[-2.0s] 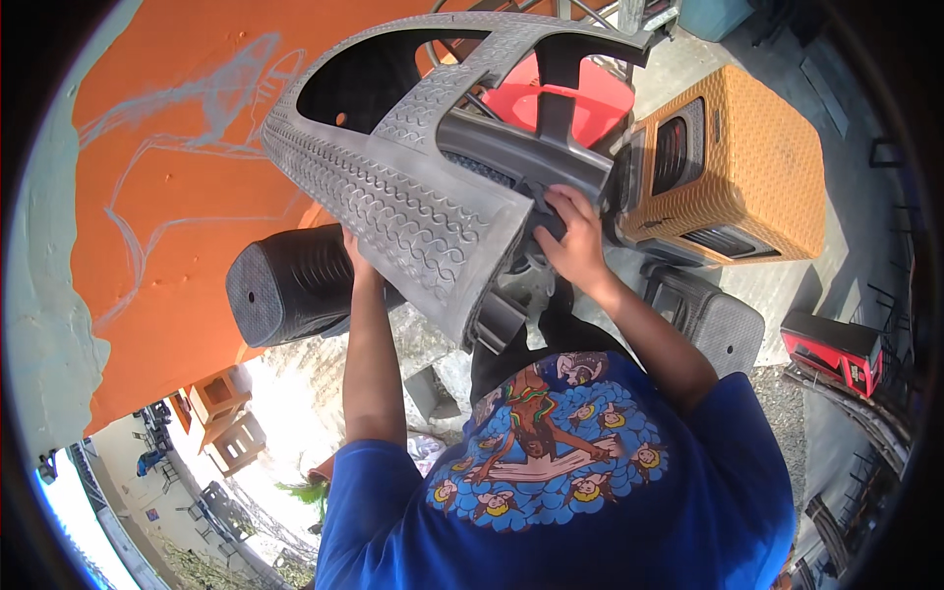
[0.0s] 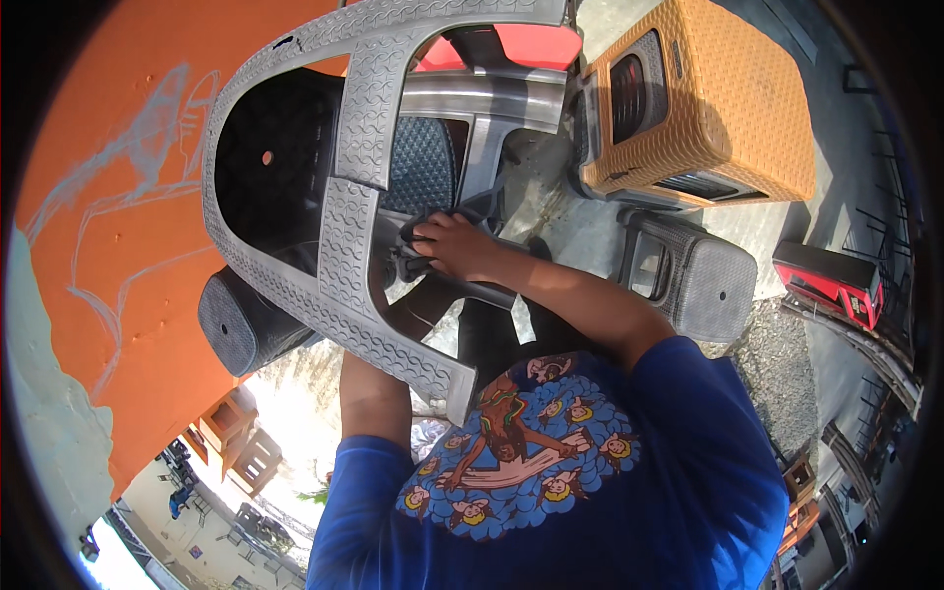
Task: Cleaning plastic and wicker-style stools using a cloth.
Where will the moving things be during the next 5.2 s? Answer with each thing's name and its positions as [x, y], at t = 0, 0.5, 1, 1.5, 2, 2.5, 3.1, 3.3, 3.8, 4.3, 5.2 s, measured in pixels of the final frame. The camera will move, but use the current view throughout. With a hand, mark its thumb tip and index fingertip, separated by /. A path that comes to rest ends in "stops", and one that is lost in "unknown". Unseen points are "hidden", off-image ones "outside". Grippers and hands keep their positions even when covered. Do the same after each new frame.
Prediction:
grey wicker-pattern plastic stool: [376, 199] [392, 183] [425, 209] [441, 211] [432, 199] [458, 180] [461, 188] [452, 177] [437, 173] [447, 164] [453, 149]
dark grey cloth: [419, 245] [478, 248] [359, 192] [507, 250] [351, 228] [381, 115] [344, 151] [343, 158] [380, 173] [347, 163] [360, 148]
left hand: [333, 230]/[327, 239] [355, 235]/[349, 238] [325, 239]/[344, 243] [330, 221]/[352, 231] [337, 220]/[358, 227] [351, 208]/[360, 222] [359, 203]/[368, 220] [356, 205]/[366, 220] [352, 205]/[362, 218] [356, 204]/[367, 218] [354, 196]/[367, 206]
right hand: [438, 266]/[418, 249] [480, 272]/[468, 264] [327, 220]/[320, 210] [496, 291]/[485, 281] [379, 230]/[365, 217] [372, 136]/[370, 132] [337, 165]/[332, 157] [339, 177]/[337, 169] [388, 187]/[378, 177] [348, 180]/[351, 174] [365, 172]/[353, 161]

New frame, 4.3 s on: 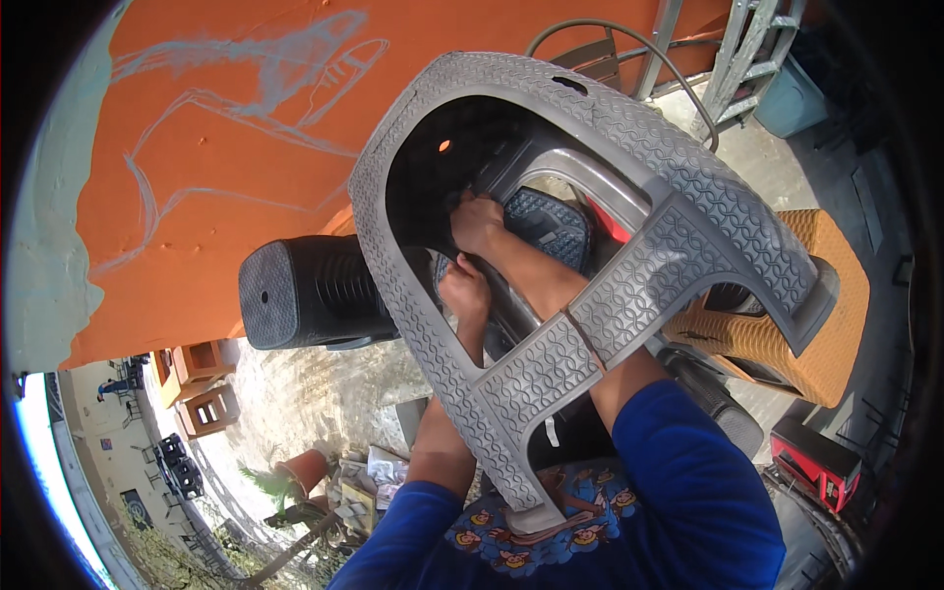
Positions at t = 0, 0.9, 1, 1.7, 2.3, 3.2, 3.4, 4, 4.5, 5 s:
grey wicker-pattern plastic stool: [561, 258] [578, 252] [575, 259] [552, 280] [528, 244] [482, 260] [493, 240] [502, 257] [519, 269] [511, 271]
dark grey cloth: [465, 206] [489, 202] [492, 208] [571, 302] [627, 379] hidden hidden [453, 214] [455, 245] [497, 359]
left hand: [461, 253]/[462, 270] [470, 249]/[472, 261] [469, 254]/[470, 261] [435, 263]/[449, 275] [464, 254]/[465, 268] [282, 333]/[357, 289] [303, 322]/[363, 301] [384, 215]/[348, 195] [388, 238]/[354, 206] [390, 225]/[338, 199]
right hand: [459, 224]/[462, 218] [484, 228]/[476, 210] [480, 243]/[473, 228] [533, 330]/[511, 331] [617, 382]/[633, 364] [617, 328]/[622, 316] [641, 305]/[654, 290] [449, 253]/[446, 225] [442, 288]/[437, 269] [491, 394]/[490, 386]

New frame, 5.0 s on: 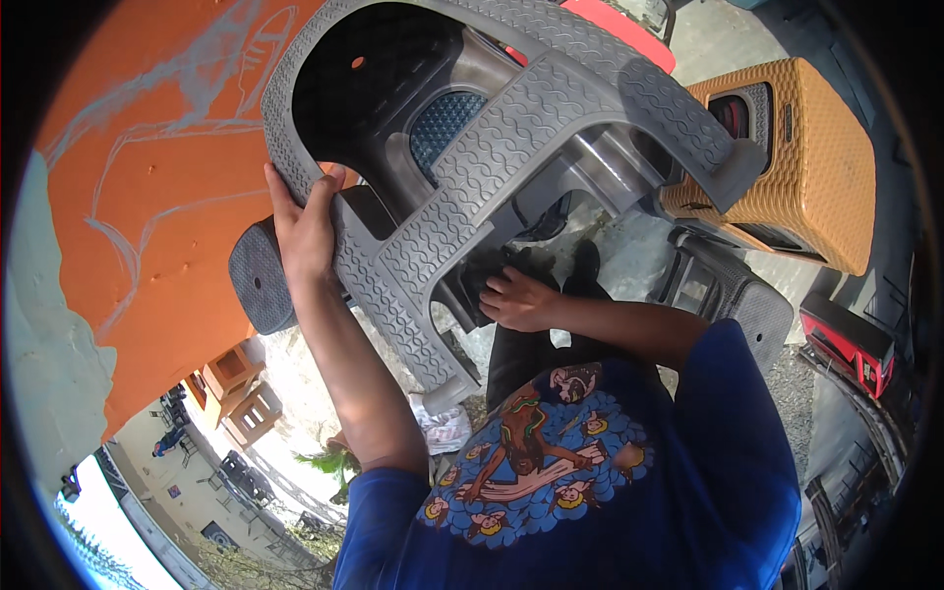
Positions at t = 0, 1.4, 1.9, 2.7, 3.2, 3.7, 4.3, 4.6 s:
grey wicker-pattern plastic stool: [472, 177] [452, 139] [469, 154] [491, 173] [468, 166] [539, 170] [522, 150] [511, 144]
dark grey cloth: [494, 273] [554, 154] [458, 88] [419, 68] [357, 168] [437, 70] [507, 282] [532, 283]
left hand: [329, 172]/[280, 169] [332, 161]/[290, 159] [334, 196]/[297, 188] [382, 203]/[305, 189] [349, 198]/[288, 186] [441, 176]/[346, 116] [411, 105]/[321, 96] [364, 118]/[358, 122]
right hand: [498, 311]/[494, 303] [567, 141]/[558, 120] [492, 91]/[493, 63] [414, 49]/[437, 34] [355, 169]/[350, 149] [400, 73]/[416, 48] [495, 231]/[452, 239] [546, 230]/[504, 229]

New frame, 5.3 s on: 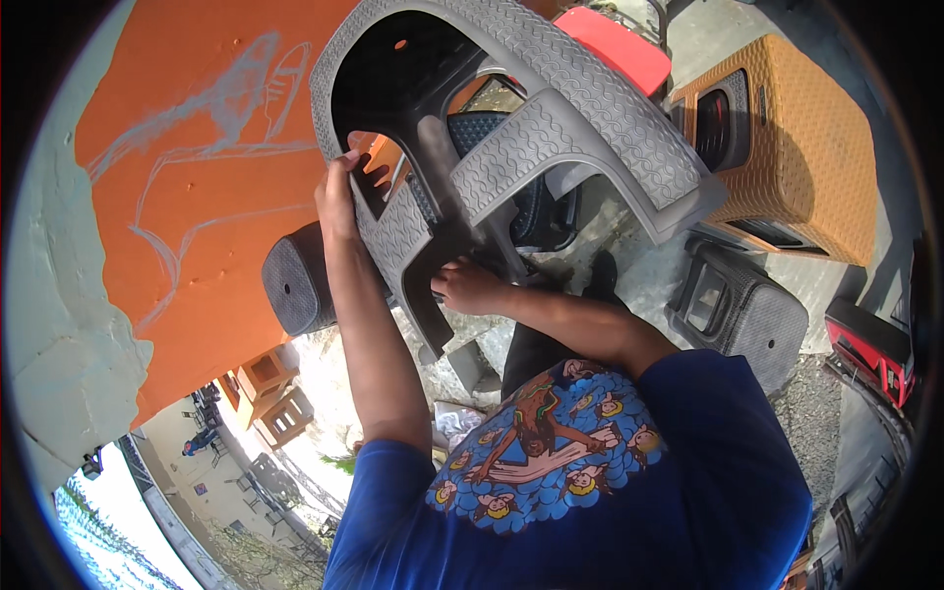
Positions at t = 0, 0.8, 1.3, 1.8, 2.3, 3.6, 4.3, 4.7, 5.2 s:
grey wicker-pattern plastic stool: [487, 155] [492, 121] [458, 143] [417, 196] [452, 191] [358, 114] [334, 166] [414, 197] [404, 195]
dark grey cloth: [465, 258] [507, 203] [601, 281] [661, 238] [605, 258] [700, 213] [622, 234] [623, 250] [664, 206]
left hand: [346, 151]/[359, 149] [373, 109]/[379, 120] [316, 165]/[350, 155] [319, 252]/[352, 227] [305, 248]/[329, 226] [239, 283]/[246, 217] [275, 309]/[289, 253] [325, 276]/[351, 231] [287, 281]/[269, 216]
right hand: [452, 299]/[435, 286] [490, 259]/[496, 231] [623, 269]/[620, 270] [671, 199]/[660, 194] [604, 224]/[596, 204] [711, 168]/[682, 94] [677, 158]/[660, 96] [665, 190]/[639, 157] [689, 161]/[670, 126]

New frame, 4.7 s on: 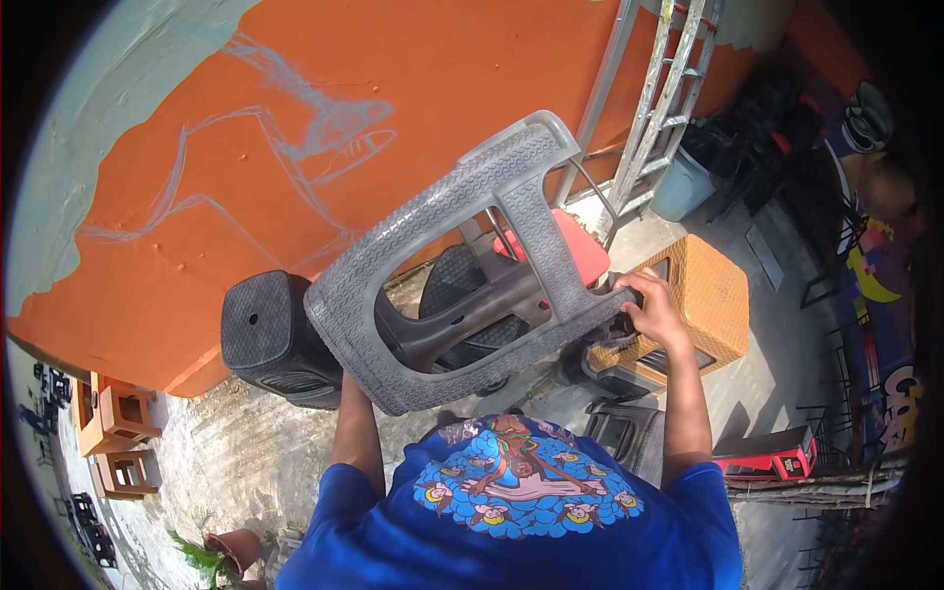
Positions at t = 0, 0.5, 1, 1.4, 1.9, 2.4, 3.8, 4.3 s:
grey wicker-pattern plastic stool: [465, 280] [474, 270] [490, 269] [496, 270] [494, 257] [503, 249] [506, 232] [513, 229]
dark grey cloth: [597, 342] [614, 328] [610, 356] [615, 414] [616, 226] [626, 289] [615, 249] [450, 359]
left hand: [326, 319]/[354, 299] [352, 281]/[346, 228] [431, 302]/[392, 237] [448, 322]/[409, 258] [482, 327]/[444, 289] [484, 337]/[461, 303] [495, 315]/[458, 301] [473, 279]/[460, 288]
right hand: [626, 307]/[619, 285] [633, 301]/[628, 279] [625, 339]/[631, 313] [637, 389]/[639, 380] [702, 246]/[717, 225] [678, 256]/[677, 227] [630, 220]/[648, 212] [458, 340]/[463, 315]

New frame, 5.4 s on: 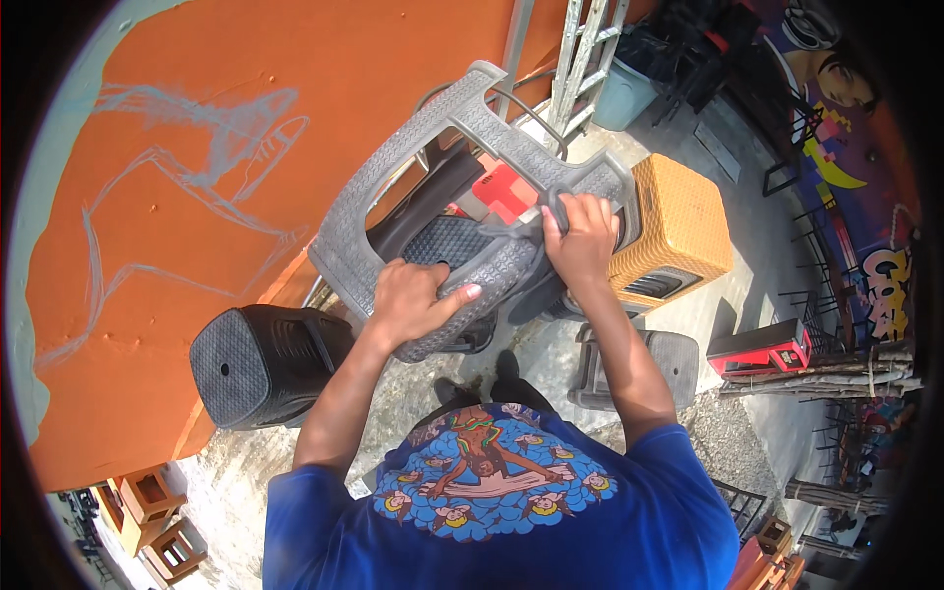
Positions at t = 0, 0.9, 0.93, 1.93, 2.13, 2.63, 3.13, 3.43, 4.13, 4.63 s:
grey wicker-pattern plastic stool: [465, 214] [478, 208] [479, 208] [486, 218] [490, 213] [495, 210] [530, 199] [524, 202] [513, 191] [411, 221]
dark grey cloth: [543, 251] [514, 155] [519, 150] [378, 291] [382, 281] [369, 237] [429, 281] [509, 297] [455, 260] [549, 257]
left hand: [470, 284]/[434, 295] [506, 314]/[460, 300] [505, 314]/[460, 299] [360, 203]/[353, 191] [375, 197]/[379, 189] [370, 199]/[379, 185] [403, 209]/[412, 194] [417, 207]/[414, 187] [404, 234]/[405, 215] [404, 281]/[400, 304]
right hand: [539, 218]/[554, 201] [528, 164]/[520, 135] [535, 163]/[528, 133] [402, 316]/[384, 260] [393, 298]/[381, 248] [382, 241]/[378, 212] [452, 285]/[450, 256] [543, 318]/[539, 288] [482, 257]/[495, 215] [527, 258]/[552, 197]

